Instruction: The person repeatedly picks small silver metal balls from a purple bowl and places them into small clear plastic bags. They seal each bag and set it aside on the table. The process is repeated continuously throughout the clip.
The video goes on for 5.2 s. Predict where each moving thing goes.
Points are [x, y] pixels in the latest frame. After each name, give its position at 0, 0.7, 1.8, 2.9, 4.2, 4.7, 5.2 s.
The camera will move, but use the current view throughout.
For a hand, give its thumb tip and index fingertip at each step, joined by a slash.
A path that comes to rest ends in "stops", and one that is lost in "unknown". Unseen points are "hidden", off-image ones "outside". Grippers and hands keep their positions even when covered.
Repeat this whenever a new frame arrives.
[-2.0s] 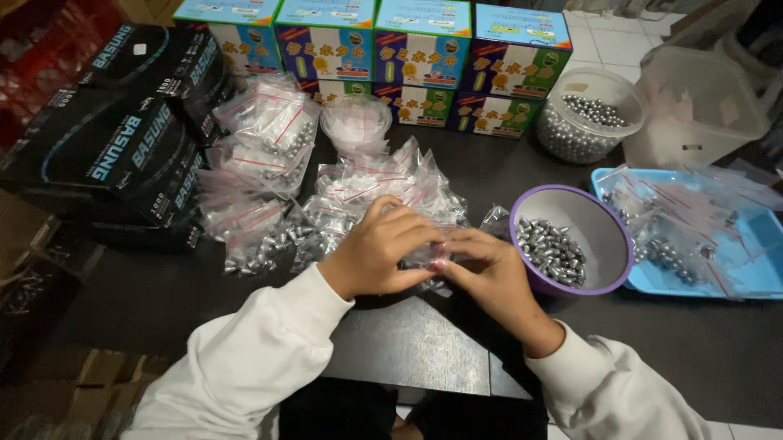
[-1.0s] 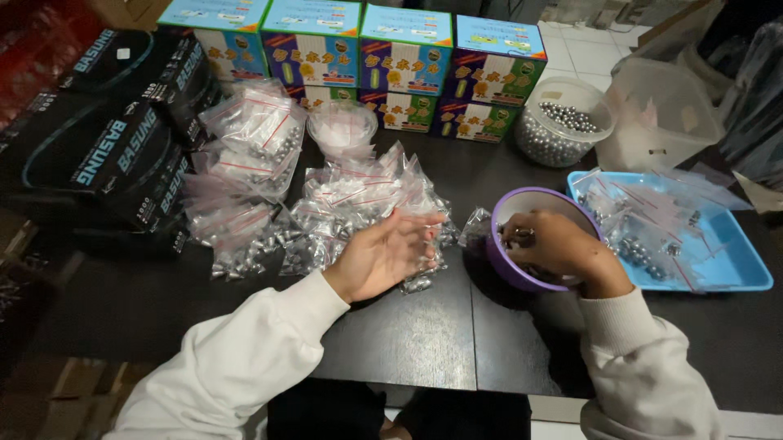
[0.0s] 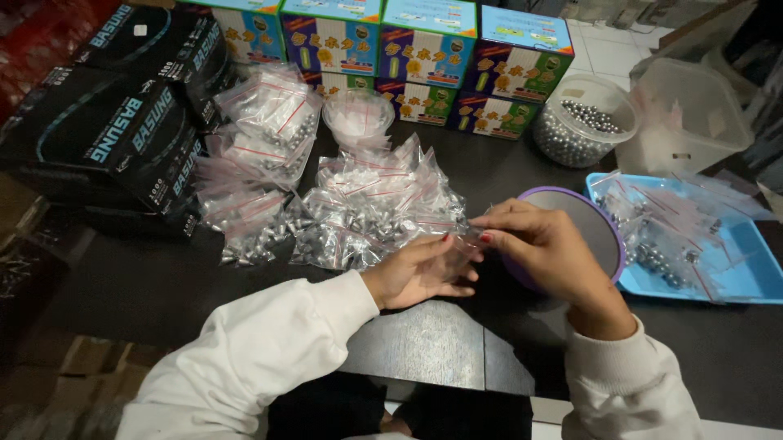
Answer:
left hand: [451, 236]/[477, 248] [456, 232]/[472, 248] [454, 233]/[472, 246] [446, 239]/[475, 231] [452, 241]/[483, 239] stops
right hand: [481, 237]/[471, 221] [471, 220]/[466, 234] [467, 225]/[440, 193] [526, 244]/[526, 239] [549, 214]/[547, 200] [536, 257]/[532, 258] [524, 227]/[518, 220]

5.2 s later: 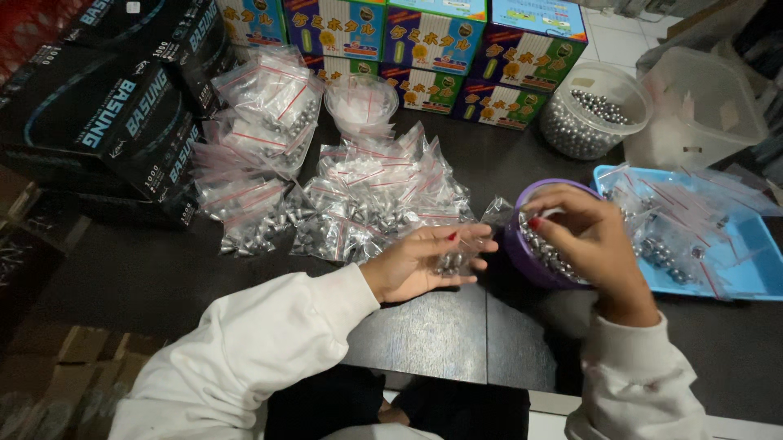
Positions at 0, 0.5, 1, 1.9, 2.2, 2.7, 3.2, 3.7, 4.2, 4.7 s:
small clear zip bag: [456, 253] [463, 260] [464, 262] [468, 278] [464, 275] [465, 273] [450, 240] [440, 217] [438, 225] [448, 196]
pinch of silver metal balls: [526, 216] [481, 231] hidden hidden hidden hidden hidden hidden hidden hidden
left hand: [460, 243]/[488, 231] [463, 246]/[489, 242] [464, 242]/[490, 242] [461, 287]/[488, 236] [464, 279]/[490, 228] [462, 283]/[485, 221] [453, 257]/[470, 201] [436, 200]/[464, 169] [438, 198]/[466, 183] [444, 215]/[442, 179]
right hand: [532, 221]/[526, 213] [496, 252]/[485, 234] [497, 250]/[484, 239] [484, 278]/[468, 270] [471, 275]/[464, 260] [466, 276]/[460, 261] [549, 241]/[549, 236] [434, 248]/[444, 222] [431, 246]/[437, 234] [451, 223]/[452, 210]

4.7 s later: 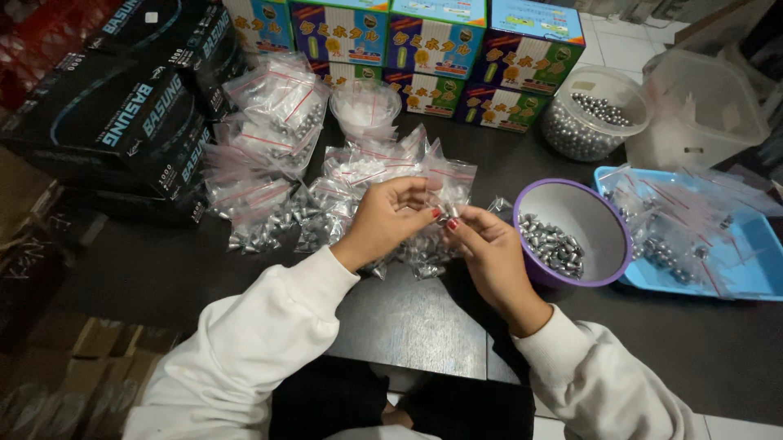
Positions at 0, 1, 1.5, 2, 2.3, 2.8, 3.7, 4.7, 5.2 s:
small clear zip bag: [445, 196] [444, 229] [444, 238] [444, 241] [443, 239] [442, 243] [388, 188] hidden hidden
small clear zip bag: [499, 208] [499, 208] [499, 208] [499, 208] [499, 208] [499, 208] [499, 208] [462, 229] [447, 244]
left hand: [440, 213]/[439, 179] [439, 221]/[442, 213] [442, 222]/[445, 219] [441, 228]/[441, 231] [437, 224]/[440, 233] [439, 232]/[439, 236] [397, 180]/[393, 153] [437, 247]/[428, 231] [437, 234]/[433, 221]
right hand: [448, 222]/[450, 209] [455, 222]/[451, 211] [455, 221]/[453, 217] [454, 225]/[454, 229] [452, 225]/[452, 227] [447, 229]/[449, 232] [434, 255]/[453, 217] [465, 249]/[463, 208] [456, 233]/[492, 199]

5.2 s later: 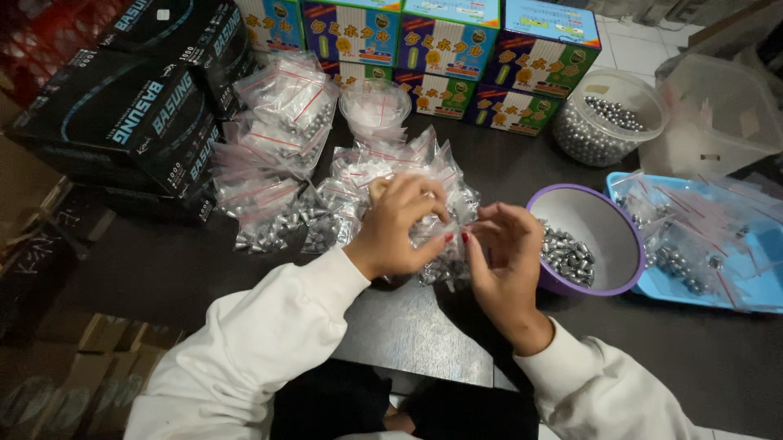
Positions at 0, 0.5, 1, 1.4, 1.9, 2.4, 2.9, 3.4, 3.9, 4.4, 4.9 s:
small clear zip bag: [456, 248] [459, 243] [455, 250] [452, 243] [446, 242] [439, 247] [433, 247] [442, 228] [447, 234] [455, 246] [470, 253]
left hand: [446, 238]/[442, 224] [453, 224]/[445, 230] [455, 230]/[441, 232] [456, 254]/[465, 212] [454, 249]/[459, 213] [452, 259]/[461, 221] [461, 270]/[465, 229] [437, 210]/[466, 214] [430, 199]/[477, 217] [449, 219]/[481, 228] [468, 232]/[496, 240]
right hand: [466, 237]/[503, 203] [445, 241]/[459, 224] [463, 233]/[458, 232] [458, 238]/[466, 230] [455, 243]/[447, 235] [448, 250]/[445, 232] [448, 255]/[442, 235] [554, 268]/[555, 227] [540, 265]/[535, 260] [551, 252]/[540, 242] [507, 223]/[506, 209]

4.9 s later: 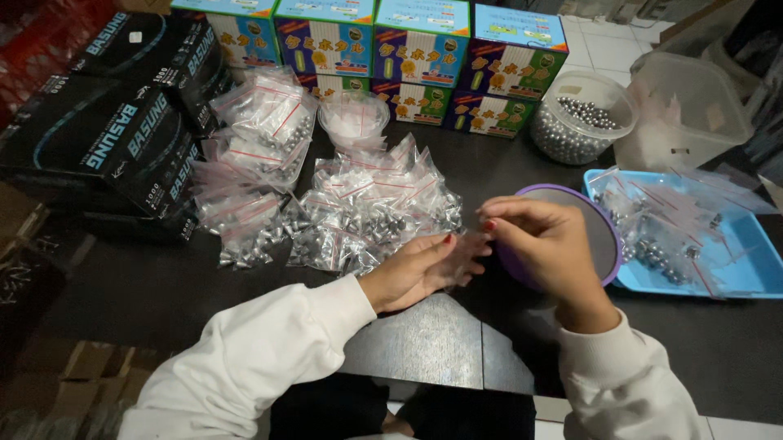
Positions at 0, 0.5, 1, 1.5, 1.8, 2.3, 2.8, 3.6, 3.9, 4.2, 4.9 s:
pinch of silver metal balls: hidden hidden hidden hidden hidden [535, 227] [551, 204] [472, 235] hidden hidden hidden
right hand: [491, 226]/[489, 211] [489, 227]/[490, 212] [501, 223]/[489, 210] [536, 212]/[530, 197] [536, 261]/[523, 237] [538, 239]/[533, 236] [556, 214]/[553, 200] [476, 240]/[474, 228] [503, 224]/[497, 212] [531, 257]/[531, 221] [528, 252]/[520, 246]

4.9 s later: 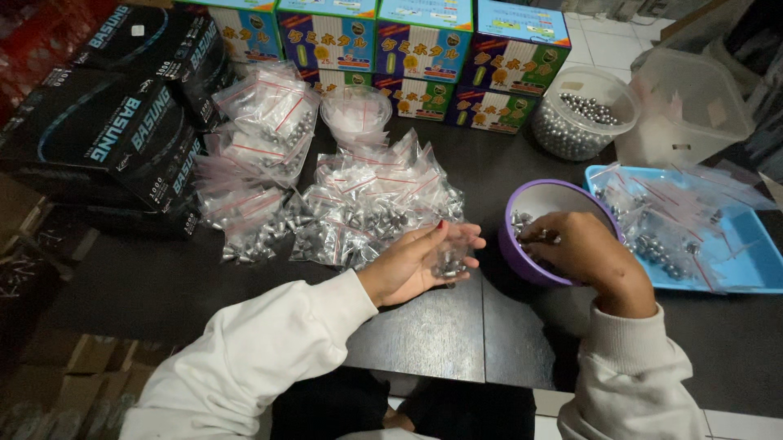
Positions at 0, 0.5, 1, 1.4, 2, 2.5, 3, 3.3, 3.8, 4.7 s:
pinch of silver metal balls: [520, 238] [512, 216] hidden hidden hidden hidden hidden hidden hidden hidden
left hand: [447, 223]/[477, 231] [451, 230]/[482, 234] [453, 238]/[478, 236] [466, 242]/[461, 237] [462, 241]/[458, 237] [446, 228]/[446, 228] [449, 231]/[448, 230] [457, 239]/[456, 237] [462, 246]/[460, 243] [453, 236]/[452, 237]
right hand: [531, 249]/[523, 242] [520, 216]/[518, 208] [471, 249]/[469, 243] [473, 240]/[473, 231] [478, 246]/[493, 225] [472, 242]/[480, 241] [472, 248]/[478, 242] [474, 247]/[479, 246] [464, 252]/[473, 251] [467, 243]/[464, 245]

